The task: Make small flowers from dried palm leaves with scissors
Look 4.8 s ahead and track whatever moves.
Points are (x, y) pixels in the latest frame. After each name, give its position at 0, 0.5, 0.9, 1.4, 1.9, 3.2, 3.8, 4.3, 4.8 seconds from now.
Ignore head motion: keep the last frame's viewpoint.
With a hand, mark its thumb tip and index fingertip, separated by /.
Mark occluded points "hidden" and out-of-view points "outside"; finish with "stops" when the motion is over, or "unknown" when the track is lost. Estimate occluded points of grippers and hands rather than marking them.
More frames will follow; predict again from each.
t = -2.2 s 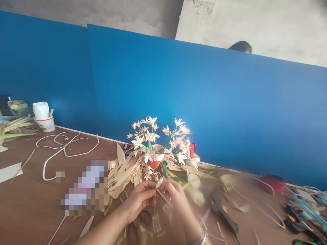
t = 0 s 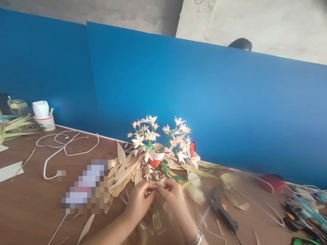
small dried palm leaf flower: (159, 183) (157, 182) (159, 184) (159, 186) (158, 185) (162, 196) (160, 201) (158, 188) (161, 187)
left hand: (156, 190)/(156, 191) (158, 187)/(156, 189) (162, 192)/(158, 191) (162, 195)/(159, 190) (157, 189)/(158, 191) (165, 203)/(159, 210) (166, 215)/(163, 224) (161, 193)/(157, 200) (162, 197)/(160, 196)
right hand: (159, 187)/(161, 192) (161, 181)/(159, 183) (161, 181)/(163, 189) (161, 182)/(162, 188) (161, 181)/(161, 188) (161, 189)/(163, 195) (159, 194)/(160, 202) (163, 179)/(161, 190) (163, 179)/(166, 189)

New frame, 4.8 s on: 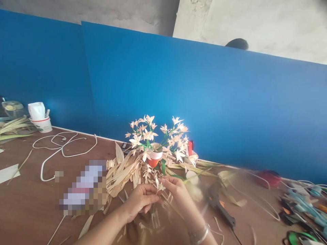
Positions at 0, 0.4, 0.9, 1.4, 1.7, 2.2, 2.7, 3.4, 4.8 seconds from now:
small dried palm leaf flower: (159, 186) (159, 180) (156, 176) (155, 176) stops
black hot glue gun: (218, 205) (218, 205) (219, 203) (175, 200) (167, 197) (166, 196) (167, 196) (167, 196) (180, 198)
left hand: (160, 196)/(159, 195) (158, 187)/(156, 191) (157, 186)/(155, 186) stops
right hand: (162, 178)/(164, 188) (174, 174)/(171, 177) (223, 211)/(218, 202) (176, 201)/(176, 203) (166, 198)/(167, 203) (165, 200)/(167, 203) (165, 200)/(168, 205) (166, 200)/(169, 207) (182, 199)/(181, 200)

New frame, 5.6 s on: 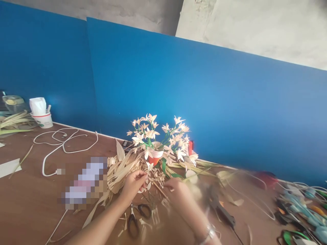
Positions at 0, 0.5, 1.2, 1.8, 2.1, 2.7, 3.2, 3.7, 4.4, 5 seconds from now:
small dried palm leaf flower: (150, 167) (150, 167) (152, 171) (152, 173) (152, 171) (152, 172) stops
left hand: (149, 175)/(148, 178) (150, 176)/(148, 178) (152, 180)/(151, 179) (152, 181)/(153, 180) (152, 180)/(151, 179) (152, 182)/(152, 181) (152, 182)/(152, 181) (152, 182)/(153, 181) (154, 183)/(153, 182) (154, 180)/(153, 181)
right hand: (170, 187)/(164, 190) (156, 186)/(152, 188) (160, 178)/(160, 182) (160, 178)/(157, 179) (158, 174)/(157, 172) (157, 174)/(159, 176) (159, 177)/(157, 177) (159, 177)/(157, 178) (159, 176)/(157, 179) (161, 168)/(163, 180)

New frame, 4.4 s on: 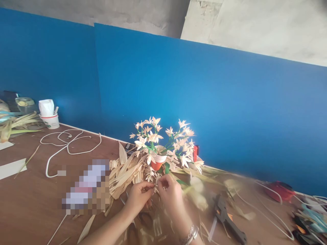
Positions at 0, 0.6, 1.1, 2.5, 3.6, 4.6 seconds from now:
right hand: (161, 182)/(159, 185) (164, 174)/(166, 187) (160, 182)/(158, 185) (160, 183)/(159, 185) (159, 180)/(163, 190) (222, 209)/(220, 208)

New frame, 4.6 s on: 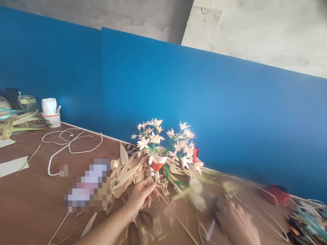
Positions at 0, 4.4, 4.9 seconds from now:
black hot glue gun: (223, 212) (170, 198) (173, 197)
right hand: (220, 210)/(218, 209) (163, 198)/(164, 205) (176, 203)/(170, 195)

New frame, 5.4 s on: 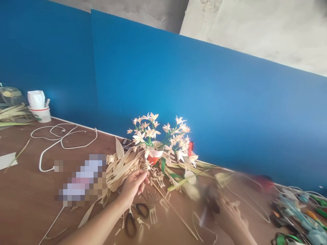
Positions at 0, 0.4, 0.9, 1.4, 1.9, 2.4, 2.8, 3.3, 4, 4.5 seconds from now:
black hot glue gun: (194, 197) (214, 204) stops

